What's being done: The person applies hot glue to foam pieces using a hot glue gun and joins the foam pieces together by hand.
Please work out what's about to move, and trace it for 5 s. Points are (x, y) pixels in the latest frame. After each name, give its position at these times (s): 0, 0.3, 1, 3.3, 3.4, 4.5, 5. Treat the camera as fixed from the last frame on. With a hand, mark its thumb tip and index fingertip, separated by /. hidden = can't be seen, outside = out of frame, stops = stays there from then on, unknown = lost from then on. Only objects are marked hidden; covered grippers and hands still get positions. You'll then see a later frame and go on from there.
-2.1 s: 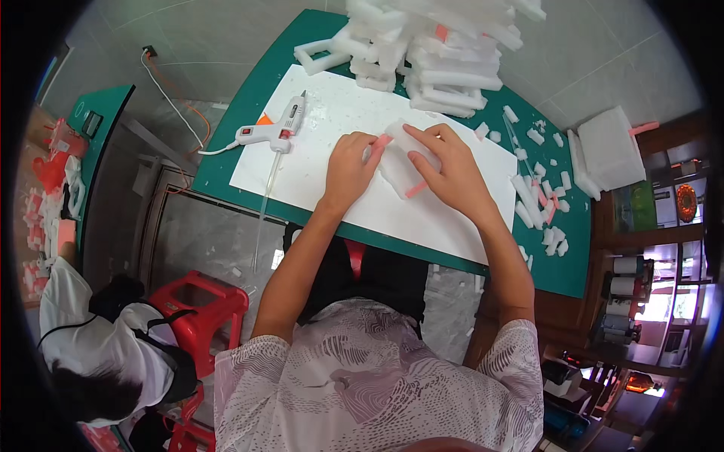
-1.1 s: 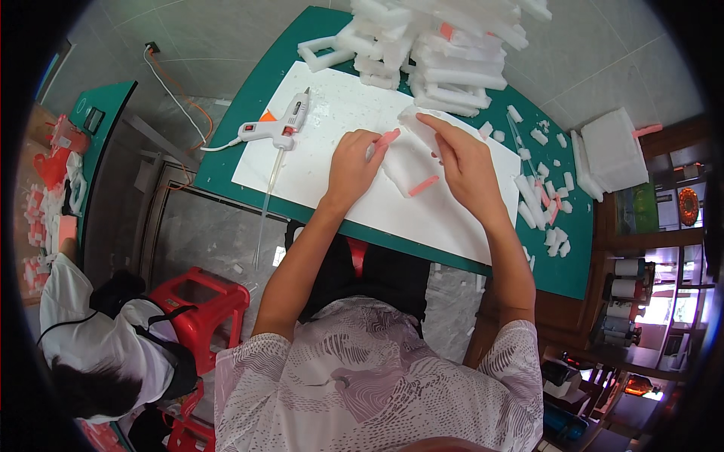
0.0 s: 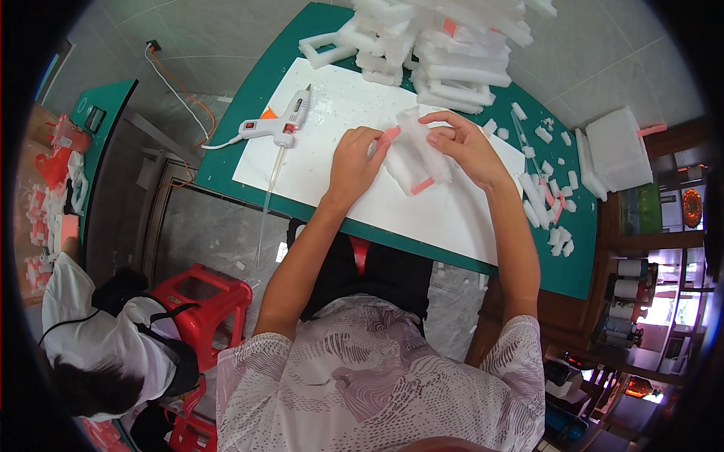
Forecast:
right hand: (428, 136)/(420, 121) (425, 141)/(417, 124) (421, 145)/(409, 130) (429, 175)/(418, 158) stops

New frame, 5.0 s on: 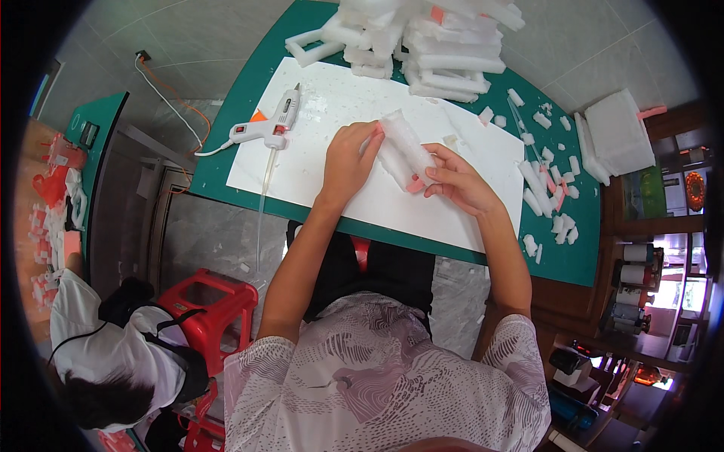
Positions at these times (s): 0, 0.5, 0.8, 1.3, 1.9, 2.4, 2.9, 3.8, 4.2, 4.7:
white foam frame with pink ends: (396, 163) (397, 162) (398, 164) (398, 162) (399, 157) (381, 161) (378, 156) outside outside outside
white foam side strip: (407, 146) (408, 145) (412, 148) (413, 143) (418, 140) (393, 141) (390, 124) outside outside outside
left hand: (378, 136)/(376, 124) (378, 135)/(377, 124) (379, 135)/(379, 126) (380, 136)/(380, 126) (374, 144)/(368, 113) (360, 168)/(359, 134) (359, 171)/(357, 132) outside outside outside
right hand: (425, 168)/(414, 149) (426, 166)/(415, 148) (427, 156)/(421, 125) (410, 157)/(402, 124) (419, 191)/(446, 141) (409, 196)/(438, 152) (419, 206)/(439, 162) (439, 203)/(440, 183) (441, 201)/(438, 185) (446, 201)/(444, 185)

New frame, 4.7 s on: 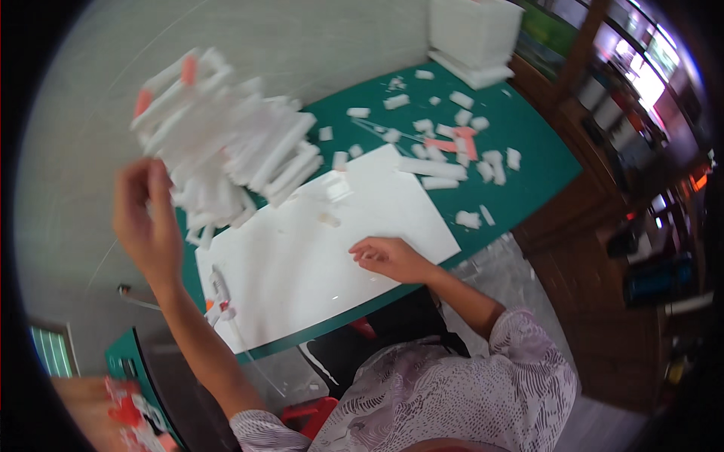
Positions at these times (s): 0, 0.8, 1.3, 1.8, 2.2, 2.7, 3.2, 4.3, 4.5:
long white foam strip: (432, 168) (368, 207) (329, 230) (307, 234) (295, 245) (297, 246) (299, 248) (303, 247) (306, 245)
small white foam block: hidden hidden hidden hidden hidden (466, 118) (469, 119) (491, 125) (495, 128)
left hand: (156, 172)/(155, 163) (309, 221)/(303, 204) (308, 239)/(304, 224) (284, 227)/(274, 203) (271, 221)/(273, 205) (275, 222)/(277, 206) (278, 222)/(277, 205) (285, 224)/(282, 206) unknown
right hand: (361, 259)/(351, 248) (412, 208)/(404, 169) (435, 182)/(439, 162) (459, 130)/(457, 121) (457, 132)/(451, 118) (465, 106)/(471, 96) (470, 109)/(471, 98) (487, 135)/(489, 119) (490, 138)/(492, 123)

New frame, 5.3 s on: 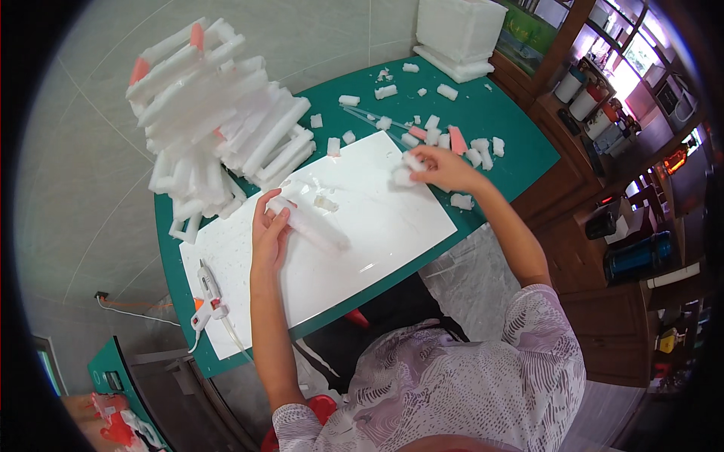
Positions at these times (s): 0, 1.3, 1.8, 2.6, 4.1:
long white foam strip: (309, 226) (316, 224) (317, 222) (324, 229) (307, 237)
short white foam bar: hidden hidden (419, 171) (297, 202) (283, 219)
small white foam block: (414, 162) (439, 161) (425, 147) (308, 196) (435, 163)
small white foam chunk: (403, 177) (423, 174) stops
left hand: (287, 207)/(278, 187) (296, 204)/(290, 184) (296, 203)/(290, 179) (298, 207)/(289, 183) (275, 205)/(273, 193)
right hand: (411, 177)/(407, 154) (432, 171)/(440, 156) (411, 161)/(418, 142) (303, 216)/(301, 189) (418, 207)/(417, 200)

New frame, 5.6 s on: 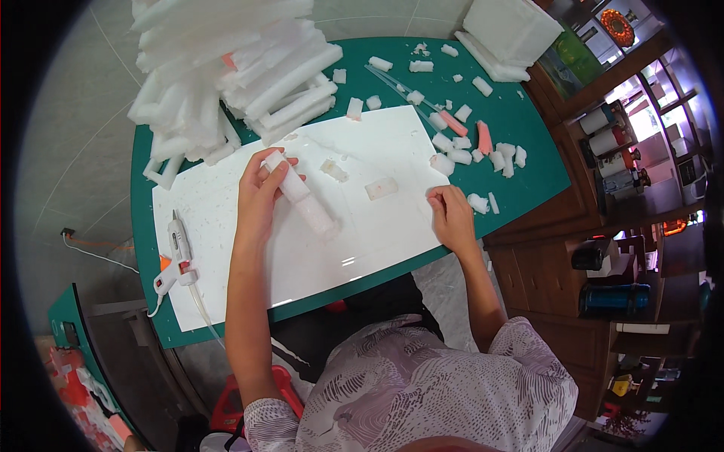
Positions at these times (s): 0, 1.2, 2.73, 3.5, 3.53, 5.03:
right hand: (433, 198)/(432, 195) (432, 197)/(433, 192) (446, 195)/(445, 191) (445, 190)/(446, 185) stops

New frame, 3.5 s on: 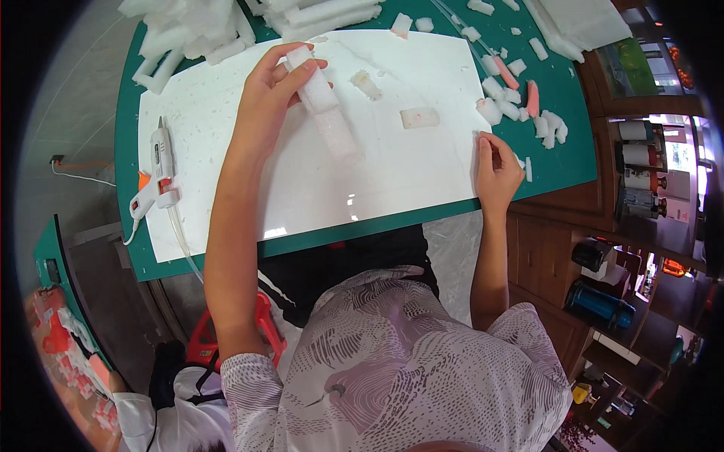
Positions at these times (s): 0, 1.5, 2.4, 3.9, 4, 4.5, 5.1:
long white foam strip: (328, 116) hidden (322, 120) (322, 92) (323, 93) (321, 94) (333, 82)
short white foam bar: (312, 81) hidden (306, 86) (296, 70) (298, 71) (298, 75) (299, 68)
right hand: (482, 140)/(484, 135) (480, 139)/(480, 134) (478, 11)/outside (359, 107)/(353, 93) (360, 106)/(354, 92) (357, 108)/(355, 96) (361, 102)/(360, 73)

